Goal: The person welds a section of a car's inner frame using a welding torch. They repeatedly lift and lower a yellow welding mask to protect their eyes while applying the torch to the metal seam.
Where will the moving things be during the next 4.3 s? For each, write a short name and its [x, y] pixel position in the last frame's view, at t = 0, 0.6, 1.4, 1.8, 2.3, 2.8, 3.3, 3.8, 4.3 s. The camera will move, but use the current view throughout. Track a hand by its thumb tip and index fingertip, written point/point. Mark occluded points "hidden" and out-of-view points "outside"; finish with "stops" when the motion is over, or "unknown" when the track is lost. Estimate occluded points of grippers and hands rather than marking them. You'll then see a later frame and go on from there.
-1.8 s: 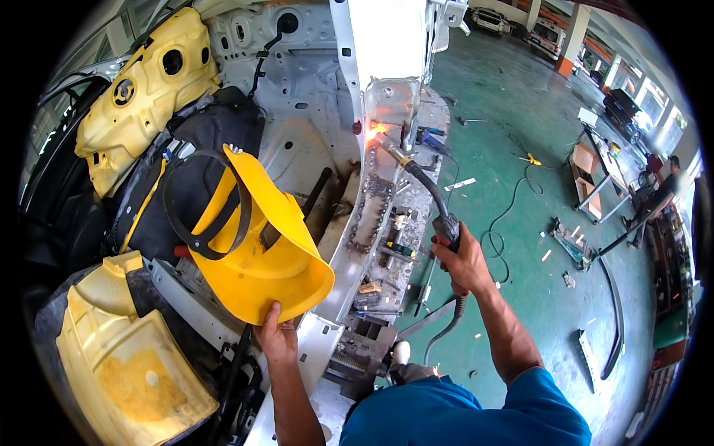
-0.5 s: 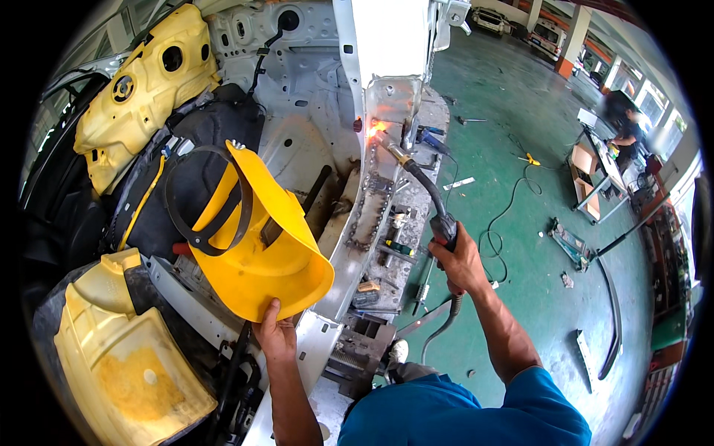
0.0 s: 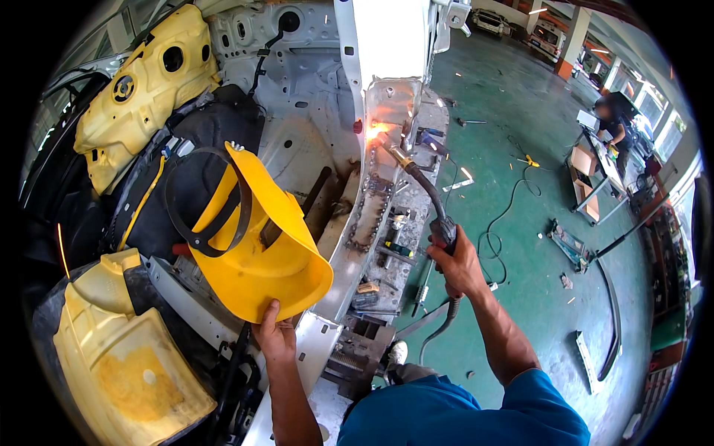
welding torch: [442, 222] [440, 221] [441, 221] [441, 221] [441, 221] [441, 220] [441, 221] [456, 208] [467, 196]
right hand: [431, 246]/[442, 238] [432, 247]/[443, 238] [432, 246]/[442, 239] [432, 247]/[444, 239] [432, 246]/[443, 240] [431, 247]/[443, 240] [431, 247]/[442, 237] [449, 237]/[458, 229] [464, 227]/[474, 217]

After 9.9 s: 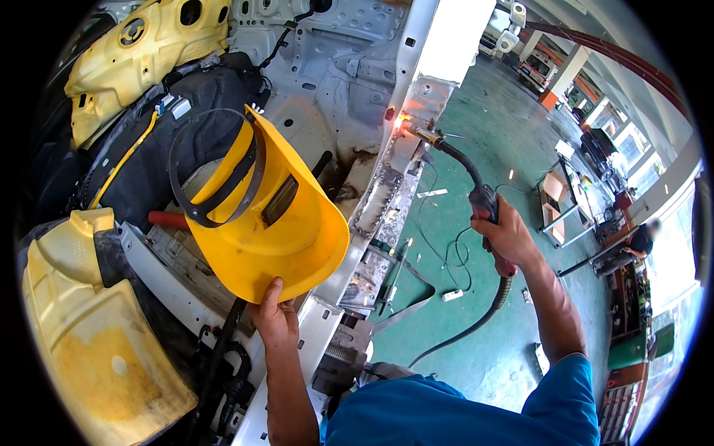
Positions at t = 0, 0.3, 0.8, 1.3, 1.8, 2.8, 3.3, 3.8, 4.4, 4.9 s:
welding torch: [481, 191] [481, 191] [480, 191] [479, 193] [477, 194] [472, 199] [472, 202] [468, 202] stops
right hand: [476, 222]/[485, 214] [477, 222]/[486, 214] [476, 221]/[487, 213] [474, 224]/[485, 217] [474, 223]/[485, 214] [469, 226]/[480, 219] [465, 230]/[476, 223] [463, 231]/[475, 222] stops

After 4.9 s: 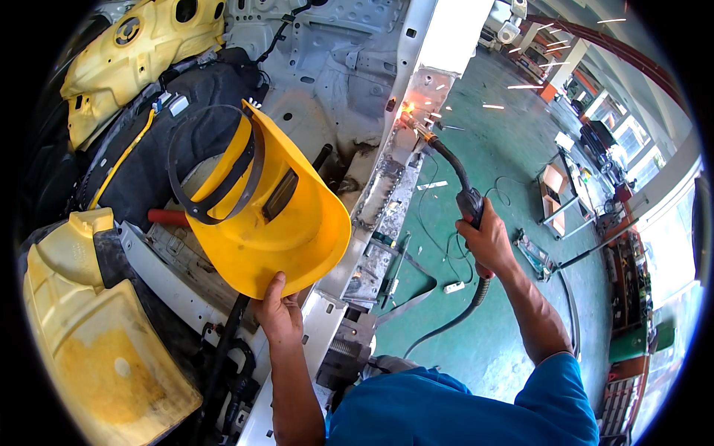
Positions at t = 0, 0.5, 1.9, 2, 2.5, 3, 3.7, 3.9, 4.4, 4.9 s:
welding torch: [469, 196] [472, 198] [472, 195] [473, 195] [472, 194] [474, 196] [477, 191] stops
right hand: [461, 223]/[473, 213] [463, 225]/[472, 211] [467, 225]/[476, 217] [467, 224]/[476, 216] [467, 222]/[477, 215] [467, 225]/[475, 216] [470, 220]/[479, 212] [473, 219]/[481, 211] stops

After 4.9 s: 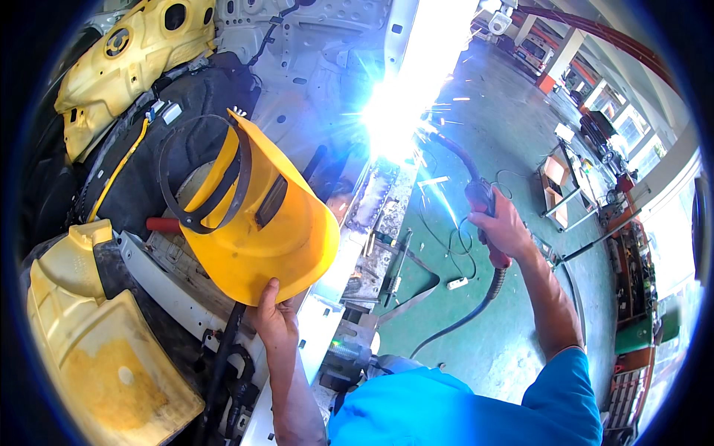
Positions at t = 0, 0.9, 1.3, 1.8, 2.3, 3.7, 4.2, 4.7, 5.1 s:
yellow welding mask: [259, 211] [259, 211] [258, 211] [258, 211] [259, 211] [394, 137] [397, 136] [407, 133] [402, 132]
welding torch: [477, 185] [476, 187] [478, 188] [476, 188] [475, 188] [496, 268] [494, 270] stops
left hand: [271, 281]/[257, 264] [272, 282]/[254, 264] [273, 282]/[254, 264] [272, 282]/[255, 264] [271, 281]/[255, 264] [334, 234]/[311, 208] [337, 232]/[312, 205] [343, 229]/[315, 200] [341, 229]/[307, 200]
right hand: [474, 215]/[480, 205] [472, 217]/[481, 209] [472, 218]/[480, 210] [471, 219]/[480, 211] [471, 219]/[480, 210] [468, 225]/[470, 206] [468, 227]/[469, 210] [464, 232]/[468, 210] [462, 231]/[466, 208]

